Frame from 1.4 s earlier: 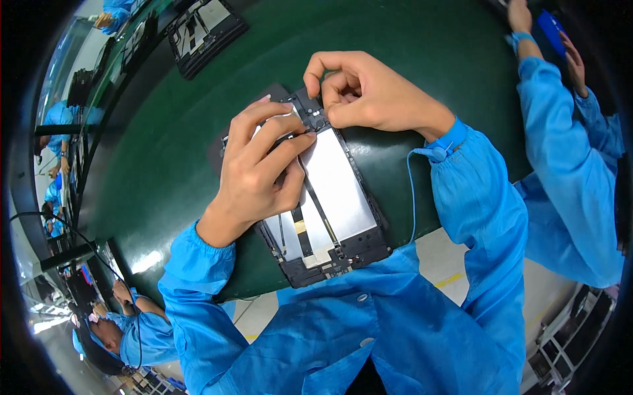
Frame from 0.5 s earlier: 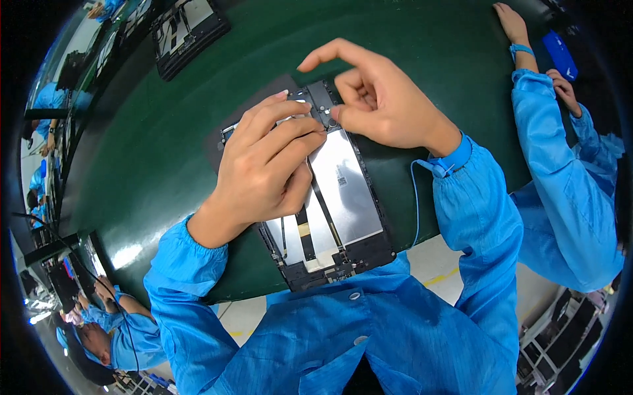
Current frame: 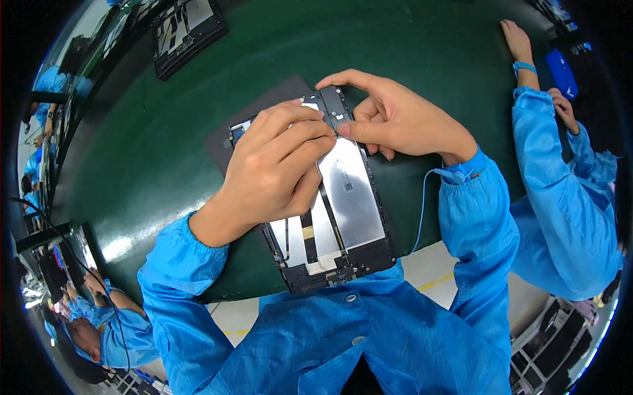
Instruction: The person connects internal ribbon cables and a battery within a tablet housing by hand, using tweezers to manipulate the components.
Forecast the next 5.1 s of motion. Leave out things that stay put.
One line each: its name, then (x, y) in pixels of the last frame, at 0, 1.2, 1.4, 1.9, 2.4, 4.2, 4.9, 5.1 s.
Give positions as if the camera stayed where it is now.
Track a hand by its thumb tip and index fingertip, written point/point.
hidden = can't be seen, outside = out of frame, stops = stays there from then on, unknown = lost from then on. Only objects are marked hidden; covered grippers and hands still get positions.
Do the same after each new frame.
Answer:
dark gray foam pad: (220, 143) (287, 92) (230, 138) (223, 141) (229, 150) stops
left hand: (305, 160)/(328, 141) (274, 162)/(287, 154) (238, 199)/(242, 188) (232, 180)/(243, 167) (246, 199)/(266, 188) (267, 255)/(284, 244) (259, 230)/(271, 216) (254, 231)/(268, 211)
right hand: (340, 134)/(324, 90) (339, 126)/(327, 93) (345, 118)/(336, 85) (353, 118)/(341, 83) (355, 125)/(344, 78) (296, 215)/(295, 208) (289, 185)/(287, 181) (283, 186)/(282, 180)

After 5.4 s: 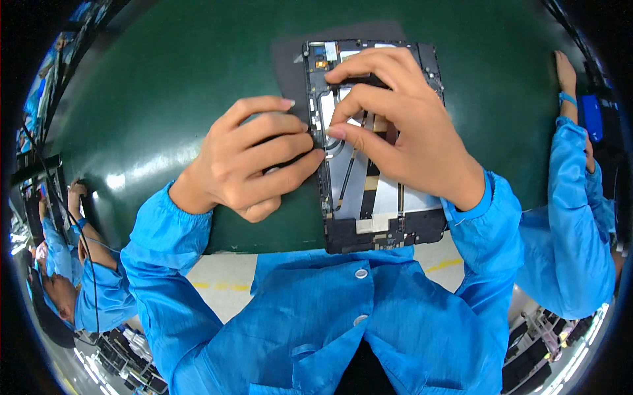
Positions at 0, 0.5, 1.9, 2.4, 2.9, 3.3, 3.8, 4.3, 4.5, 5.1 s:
open tablet housing with ribbon cables: (378, 148) (377, 143) (387, 153) (390, 147) (394, 145) (388, 150) (382, 157) (385, 160) (383, 159) (377, 156)
left hand: (282, 186)/(311, 152) (273, 186)/(301, 151) (294, 178)/(313, 155) (290, 174)/(311, 148) (296, 154)/(310, 138) (290, 157)/(309, 136) (286, 136)/(307, 119) (291, 129)/(313, 106) (282, 129)/(314, 96) (290, 138)/(307, 104)
right hand: (344, 128)/(347, 123) (319, 136)/(328, 124) (325, 106)/(333, 98) (330, 103)/(339, 96) (330, 96)/(339, 89) (328, 99)/(333, 92) (323, 104)/(326, 93) (343, 97)/(336, 88) (342, 98)/(330, 88) (341, 90)/(326, 78)

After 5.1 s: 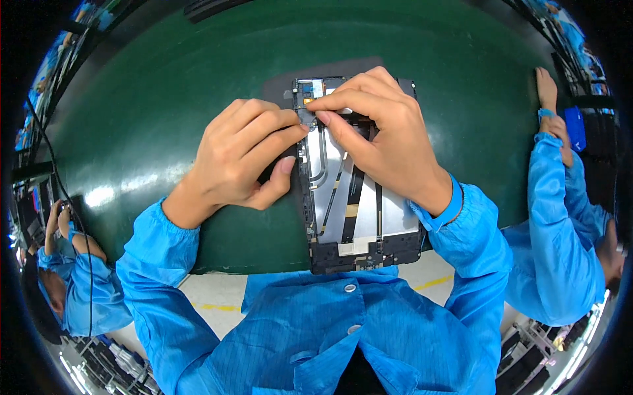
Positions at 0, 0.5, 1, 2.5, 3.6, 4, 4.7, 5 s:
open tablet housing with ribbon cables: (359, 176) (353, 182) (341, 174) outside outside stops
open tablet housing with ribbon cables: hidden outside outside outside (155, 18) (163, 15) (193, 5) outside
dark gray foam pad: (278, 89) (278, 89) (278, 89) outside hidden hidden hidden hidden
left hand: (283, 160)/(300, 131) (306, 197)/(299, 130) (276, 158)/(281, 110) (372, 23)/outside (132, 54)/(115, 55) unknown
right hand: (330, 118)/(317, 107) (336, 117)/(320, 105) (400, 70)/(388, 74) (457, 60)/(445, 53) (425, 51)/(415, 48) (422, 51)/(413, 51) (416, 49)/(409, 47) (410, 47)/(401, 46)

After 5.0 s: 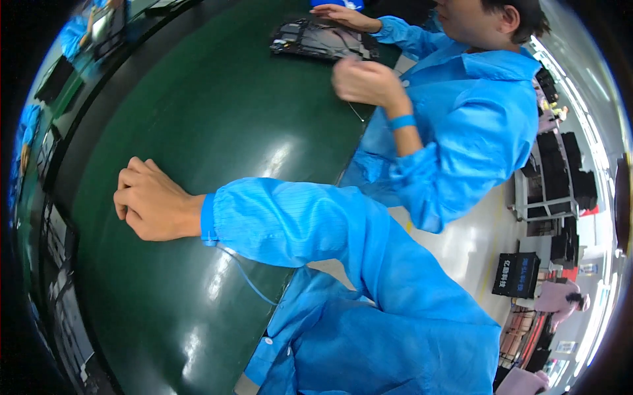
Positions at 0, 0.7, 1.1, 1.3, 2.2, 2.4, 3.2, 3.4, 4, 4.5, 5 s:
open tablet housing with ribbon cables: (72, 331) (218, 200) (206, 224) (201, 238) (246, 292) (242, 296) (253, 291) (252, 291) (257, 284) (250, 291) (251, 295)
right hand: (133, 211)/(130, 219) (171, 164)/(161, 161) (167, 186)/(153, 173) (164, 191)/(148, 176) (161, 211)/(169, 210) (158, 219)/(161, 215) (187, 257)/(184, 248) (192, 262)/(190, 254) (191, 252)/(192, 247) (208, 265)/(203, 263) (213, 268)/(209, 266)

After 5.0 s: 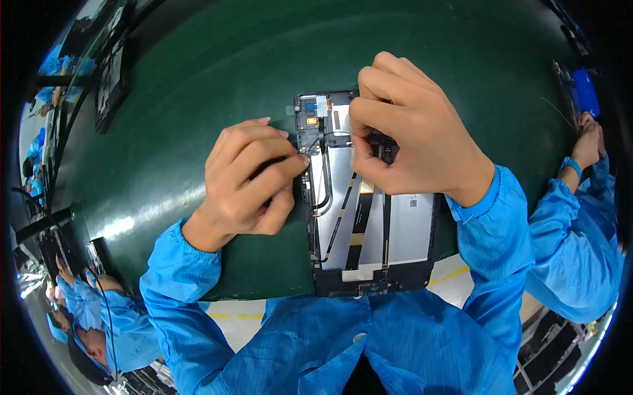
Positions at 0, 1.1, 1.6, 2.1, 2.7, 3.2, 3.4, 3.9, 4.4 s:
open tablet housing with ribbon cables: (368, 196) (345, 209) (334, 217) (337, 206) (345, 191) (345, 192) (343, 192) (343, 196) (353, 191)
thin black antenna cable: (326, 134) hidden hidden hidden (313, 146) (317, 153) (317, 152) (317, 148) (355, 136)
left hand: (283, 179)/(305, 160) (272, 183)/(285, 150) (265, 178)/(274, 142) (261, 166)/(258, 154) (261, 196)/(272, 172) (278, 193)/(282, 160) (281, 193)/(281, 160) (296, 197)/(285, 156) (304, 186)/(293, 144)
right hand: (370, 139)/(379, 134) (330, 143)/(340, 136) (324, 144)/(329, 136) (329, 141)/(337, 135) (365, 157)/(377, 144) (372, 170)/(380, 158) (376, 167)/(382, 155) (369, 169)/(377, 164) (423, 147)/(427, 146)

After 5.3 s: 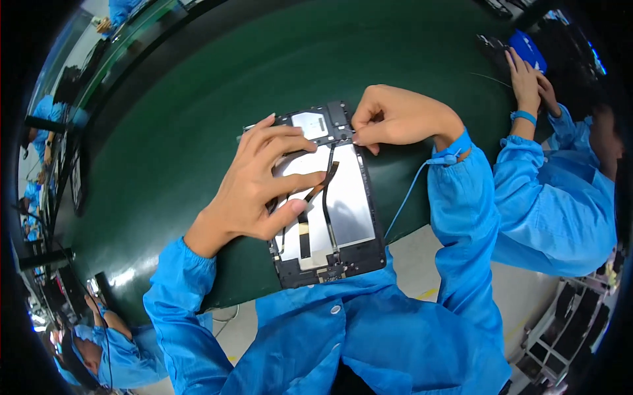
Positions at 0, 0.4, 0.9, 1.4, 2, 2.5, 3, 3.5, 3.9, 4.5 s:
open tablet housing with ribbon cables: (318, 197) (316, 194) (314, 192) (312, 191) (313, 193) (313, 191) (314, 191) (311, 195) (308, 187) (312, 183)
left hand: (301, 205)/(316, 181) (318, 241)/(329, 212) (346, 218)/(369, 198) (331, 208)/(346, 174) (335, 212)/(344, 171) (341, 215)/(339, 175) (345, 209)/(336, 176) (326, 191)/(321, 171) (311, 184)/(334, 159) (315, 185)/(356, 148)
right hand: (361, 138)/(379, 146) (360, 142)/(379, 147) (366, 144)/(390, 137) (364, 145)/(386, 145) (363, 147)/(386, 148) (360, 140)/(383, 142) (348, 127)/(364, 134) (306, 120)/(308, 117) (332, 138)/(303, 91) (340, 137)/(308, 105)

